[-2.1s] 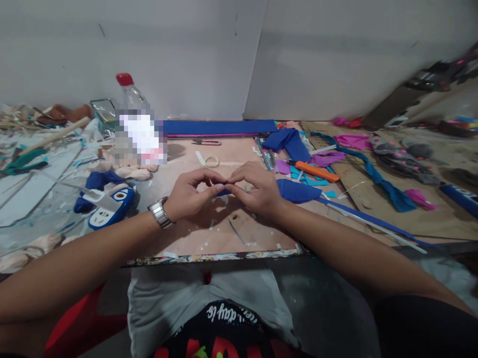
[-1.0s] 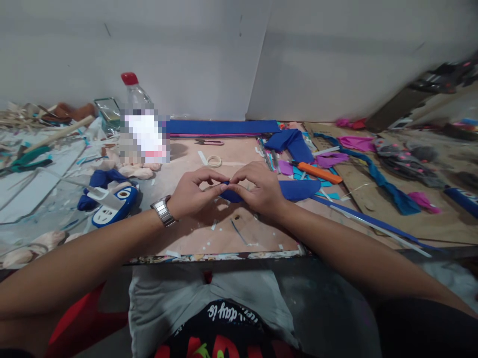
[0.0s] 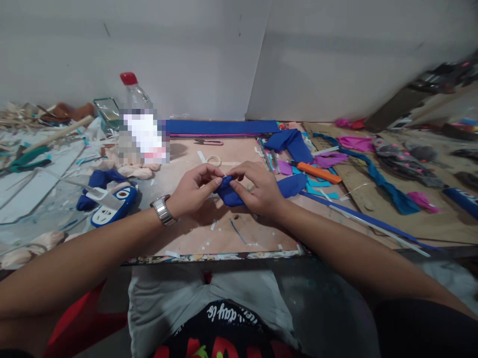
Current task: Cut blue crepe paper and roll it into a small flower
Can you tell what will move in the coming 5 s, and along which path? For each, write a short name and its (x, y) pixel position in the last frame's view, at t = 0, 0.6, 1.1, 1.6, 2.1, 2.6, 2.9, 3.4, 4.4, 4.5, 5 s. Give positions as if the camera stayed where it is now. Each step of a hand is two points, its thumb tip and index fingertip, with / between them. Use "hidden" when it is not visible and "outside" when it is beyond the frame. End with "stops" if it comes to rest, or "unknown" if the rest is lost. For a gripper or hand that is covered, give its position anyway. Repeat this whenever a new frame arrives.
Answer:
blue crepe paper strip: (232, 193) (234, 188) (234, 187) (234, 186) (234, 184) (229, 183) (229, 182) (232, 183) (229, 194) stops
left hand: (224, 180)/(222, 177) (221, 182)/(218, 180) (220, 180)/(219, 176) (218, 178)/(218, 181) (216, 175)/(215, 176) (220, 176)/(214, 177) (219, 176)/(214, 178) (220, 173)/(214, 177) (224, 180)/(219, 175) stops
right hand: (230, 182)/(226, 178) (237, 175)/(234, 172) (238, 174)/(235, 171) (239, 173)/(237, 170) (241, 170)/(240, 168) (233, 178)/(236, 175) (235, 176)/(237, 173) (240, 170)/(240, 168) (228, 181)/(228, 179) (227, 183)/(227, 181) (227, 185)/(226, 181)

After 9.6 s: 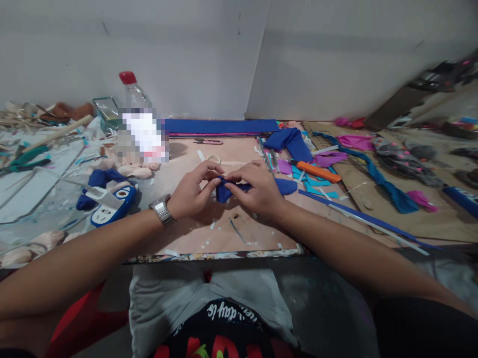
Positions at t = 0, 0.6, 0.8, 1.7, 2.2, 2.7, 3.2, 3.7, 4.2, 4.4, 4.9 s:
left hand: (222, 180)/(223, 174) (222, 184)/(229, 173) (224, 187)/(231, 172) (229, 188)/(228, 163) (227, 186)/(228, 173) (225, 179)/(224, 175) (224, 178)/(222, 178) (227, 183)/(223, 179) (224, 179)/(221, 176) (224, 180)/(222, 178) (227, 184)/(224, 179)

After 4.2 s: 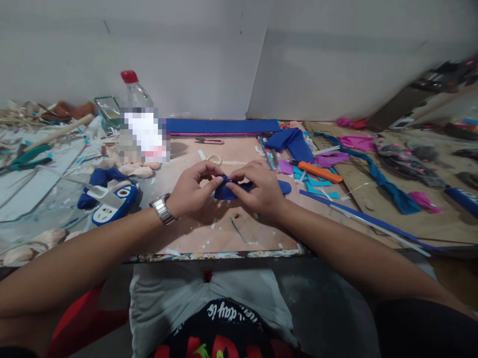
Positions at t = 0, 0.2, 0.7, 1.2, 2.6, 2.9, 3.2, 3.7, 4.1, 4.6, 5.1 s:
blue crepe paper strip: (225, 190) (226, 191) (227, 191) (225, 191) (229, 190) (229, 190) (228, 190) (229, 190) (229, 186) (232, 174) (231, 177)
left hand: (225, 178)/(223, 176) (225, 180)/(223, 178) (228, 184)/(225, 179) (226, 179)/(224, 177) (224, 185)/(232, 163) (227, 191)/(237, 160) (229, 187)/(237, 158) (231, 187)/(238, 163) (230, 194)/(238, 168) (229, 177)/(219, 180) (223, 176)/(220, 179)
right hand: (226, 185)/(229, 183) (228, 183)/(230, 184) (228, 183)/(231, 185) (224, 186)/(231, 182) (224, 184)/(224, 179) (224, 187)/(220, 179) (224, 188)/(221, 180) (222, 191)/(220, 182) (226, 186)/(226, 183) (233, 185)/(240, 175) (236, 183)/(241, 175)

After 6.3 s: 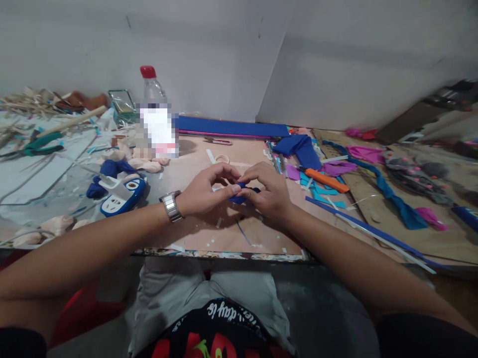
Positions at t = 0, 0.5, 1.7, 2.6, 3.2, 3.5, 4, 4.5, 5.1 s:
blue crepe paper strip: (239, 193) (223, 176) (226, 179) (231, 189) (237, 192) stops
left hand: (242, 186)/(238, 179) (218, 155)/(218, 156) (217, 155)/(220, 160) (235, 173)/(232, 175) (238, 183)/(236, 178) (236, 180)/(235, 176) (239, 181)/(236, 174) (236, 178)/(236, 171) (239, 184)/(236, 177)
right hand: (236, 194)/(239, 186) (231, 188)/(238, 168) (247, 176)/(239, 172) (236, 184)/(236, 183) stops

